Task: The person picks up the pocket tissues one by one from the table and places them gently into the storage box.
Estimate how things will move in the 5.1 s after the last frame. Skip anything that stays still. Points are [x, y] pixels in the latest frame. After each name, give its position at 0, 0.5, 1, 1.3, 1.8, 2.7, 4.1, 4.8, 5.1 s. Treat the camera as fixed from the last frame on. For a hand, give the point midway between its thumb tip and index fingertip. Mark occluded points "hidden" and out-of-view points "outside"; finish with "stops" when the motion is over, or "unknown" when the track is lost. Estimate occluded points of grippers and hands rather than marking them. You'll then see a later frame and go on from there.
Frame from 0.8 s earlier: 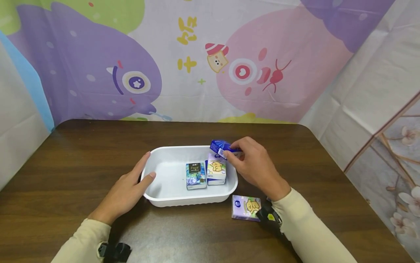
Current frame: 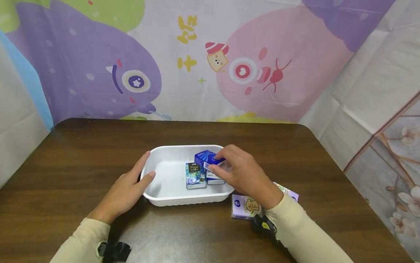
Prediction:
dark blue pocket tissue pack: [208, 161] [200, 168] [195, 174] [195, 175] [195, 176] [193, 174] [196, 169] stops
right hand: [210, 164] [203, 172] [199, 178] [197, 180] [198, 180] [198, 176] [192, 183] [202, 177] [211, 174]

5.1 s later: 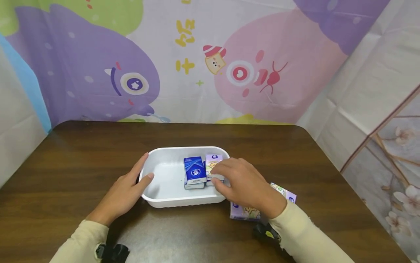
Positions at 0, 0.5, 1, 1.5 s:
right hand: [210, 175] [229, 167] [253, 170] [261, 186]

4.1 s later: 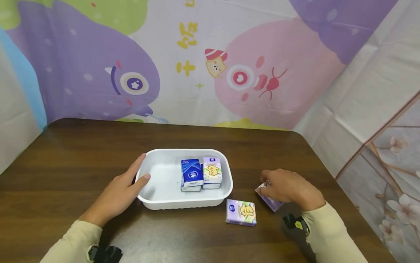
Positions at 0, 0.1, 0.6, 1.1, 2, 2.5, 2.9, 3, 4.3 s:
purple tissue pack with white cat: [270, 197] [269, 196] [263, 195] [258, 189] [247, 182] [245, 178] [243, 177] [243, 176] [236, 168]
right hand: [255, 184] [255, 184] [249, 183] [247, 178] [237, 172] [235, 168] [233, 166] [233, 165] [225, 159]

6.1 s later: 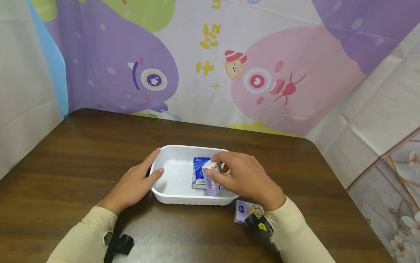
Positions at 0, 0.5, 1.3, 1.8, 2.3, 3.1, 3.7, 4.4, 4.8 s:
purple tissue pack with white cat: [213, 178] [202, 176] [189, 178] [186, 182] [184, 182] [175, 178] stops
right hand: [207, 168] [198, 167] [189, 168] [185, 171] [187, 170] [201, 166] [215, 171] [227, 173] [233, 175]

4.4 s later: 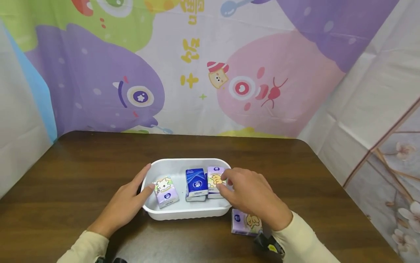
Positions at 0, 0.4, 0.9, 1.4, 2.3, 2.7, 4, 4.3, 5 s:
purple tissue pack with yellow cartoon animal: [247, 222] [247, 222] [247, 222] [247, 222] [247, 223] [247, 224] [248, 212] [248, 210] [250, 205]
right hand: [218, 181] [225, 183] [232, 191] [233, 202] [233, 220] [232, 221] [238, 212] [239, 209] [236, 196]

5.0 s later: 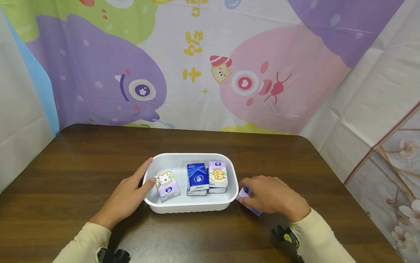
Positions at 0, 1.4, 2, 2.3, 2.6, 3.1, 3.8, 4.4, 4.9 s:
purple tissue pack with yellow cartoon animal: [251, 201] [250, 195] [250, 191] [249, 189] [249, 188] [249, 187] [248, 184] [247, 180] [246, 176]
right hand: [236, 191] [237, 183] [238, 179] [238, 178] [238, 177] [240, 176] [240, 173] [240, 169] [239, 165]

